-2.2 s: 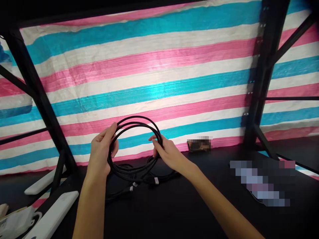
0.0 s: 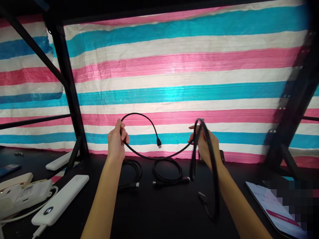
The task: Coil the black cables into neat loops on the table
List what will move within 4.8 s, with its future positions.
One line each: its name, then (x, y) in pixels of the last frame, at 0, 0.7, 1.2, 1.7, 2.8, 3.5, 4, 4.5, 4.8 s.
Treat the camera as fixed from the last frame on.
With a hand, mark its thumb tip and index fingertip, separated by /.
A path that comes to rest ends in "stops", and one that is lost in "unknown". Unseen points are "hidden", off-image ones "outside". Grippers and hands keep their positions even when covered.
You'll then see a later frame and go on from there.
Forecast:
black HDMI cable: (167, 157) (167, 161) (166, 152) (162, 140) (163, 141) (179, 133) (170, 136) (184, 148) (171, 165)
left hand: (123, 119)/(124, 128) (158, 130)/(160, 138) (160, 127)/(162, 125) (148, 122)/(150, 120) (90, 112)/(95, 112) (88, 116)/(105, 117) (109, 117)/(126, 118) (170, 132)/(172, 131) (172, 134)/(183, 156)
right hand: (198, 127)/(188, 128) (177, 133)/(174, 136) (164, 145)/(165, 143) (188, 129)/(181, 135) (192, 130)/(186, 132) (242, 115)/(233, 119) (212, 121)/(202, 127) (192, 128)/(187, 120) (171, 143)/(166, 148)

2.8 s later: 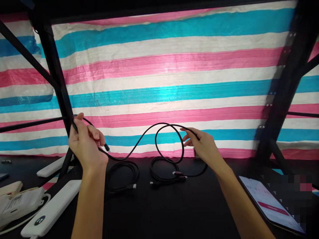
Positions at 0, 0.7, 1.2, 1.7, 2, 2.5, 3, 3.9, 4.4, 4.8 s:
black HDMI cable: (157, 141) (173, 133) (163, 136) (178, 147) (166, 164) (157, 160) (170, 141) (165, 140) (183, 128) (172, 132)
left hand: (80, 115)/(86, 114) (79, 119)/(97, 119) (99, 119)/(118, 119) (164, 132)/(166, 131) (166, 133)/(177, 155) (169, 144)/(168, 148) (160, 134)/(157, 139) (151, 129)/(149, 139) (160, 134)/(146, 131) (158, 134)/(156, 145)
right hand: (185, 129)/(181, 131) (232, 113)/(224, 117) (203, 120)/(195, 126) (185, 127)/(181, 119) (165, 143)/(161, 148) (170, 139)/(170, 129) (188, 125)/(188, 134) (174, 133)/(179, 128) (205, 127)/(200, 126) (185, 128)/(190, 121)

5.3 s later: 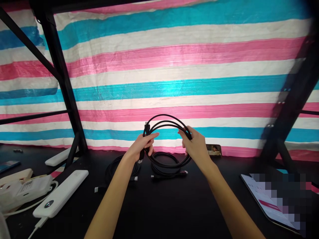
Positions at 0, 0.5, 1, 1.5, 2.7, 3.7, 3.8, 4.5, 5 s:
black HDMI cable: (167, 141) (168, 184) (166, 198) (161, 197) (162, 179) (159, 163) (159, 163) (162, 161) (161, 160)
left hand: (159, 133)/(145, 145) (157, 164)/(146, 174) (159, 174)/(152, 178) (153, 169)/(143, 185) (161, 185)/(171, 197) (160, 178)/(163, 180) (160, 178)/(164, 181) (160, 175)/(167, 178) (163, 179)/(168, 176)
right hand: (180, 130)/(179, 133) (170, 164)/(173, 151) (168, 170)/(169, 175) (165, 174)/(167, 178) (176, 168)/(180, 181) (160, 188)/(162, 182) (160, 186)/(161, 184) (167, 173)/(166, 174) (167, 172)/(166, 178)

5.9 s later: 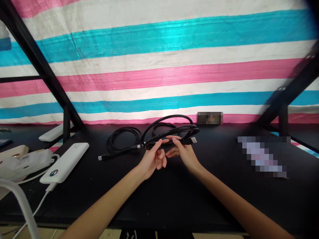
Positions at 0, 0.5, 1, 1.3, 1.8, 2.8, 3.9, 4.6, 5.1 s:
black HDMI cable: (170, 132) (173, 131) (165, 136) (163, 142) (163, 143) (168, 136) (166, 131) stops
left hand: (162, 139)/(170, 140) (177, 154)/(185, 173) (140, 128)/(143, 132) (154, 138)/(140, 122) (147, 130)/(146, 145) (172, 151)/(172, 148) (162, 142)/(156, 136) (149, 139)/(152, 136) (141, 144)/(139, 137)
right hand: (172, 138)/(168, 138) (180, 135)/(177, 143) (181, 134)/(180, 146) (179, 136)/(178, 147) (175, 140)/(176, 149) (185, 130)/(182, 139) (174, 134)/(177, 138) (176, 134)/(175, 133) (173, 135)/(172, 136)

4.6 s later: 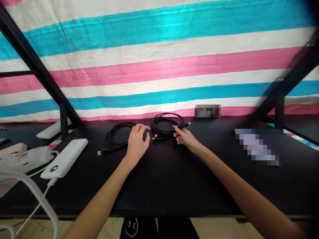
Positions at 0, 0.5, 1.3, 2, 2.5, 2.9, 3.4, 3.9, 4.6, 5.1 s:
black HDMI cable: (121, 136) (122, 136) (127, 127) (160, 131) (163, 139) (163, 137) (167, 132) (165, 137) (165, 134) (164, 131)
left hand: (147, 133)/(150, 130) (140, 138)/(137, 132) (146, 134)/(144, 130) (172, 158)/(173, 148) (141, 127)/(145, 127) (142, 125)/(145, 133) (144, 124)/(149, 133) (146, 126)/(149, 137) (139, 122)/(144, 134) (113, 119)/(118, 128)
right hand: (174, 127)/(173, 127) (171, 129)/(170, 130) (168, 134)/(167, 145) (170, 135)/(166, 127) (174, 131)/(171, 125) (178, 128)/(171, 125) (184, 123)/(178, 125) (178, 127)/(173, 132) (184, 123)/(176, 126) (208, 112)/(199, 119)

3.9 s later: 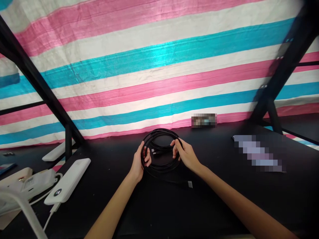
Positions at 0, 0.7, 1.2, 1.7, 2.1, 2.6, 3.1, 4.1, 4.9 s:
black HDMI cable: (161, 153) (161, 150) (160, 147) (160, 145) (161, 146) (159, 150) (158, 143) (161, 153) (165, 148)
left hand: (145, 142)/(148, 152) (138, 138)/(143, 150) (114, 137)/(119, 146) (104, 138)/(109, 142) (119, 137)/(116, 153) (125, 137)/(131, 139) (89, 142)/(97, 146) (107, 143)/(114, 144) (139, 139)/(143, 143)
right hand: (175, 140)/(171, 145) (180, 136)/(173, 139) (200, 124)/(193, 130) (207, 120)/(201, 129) (206, 123)/(199, 129) (190, 129)/(182, 135) (206, 121)/(200, 129) (180, 135)/(170, 140) (186, 129)/(178, 136)

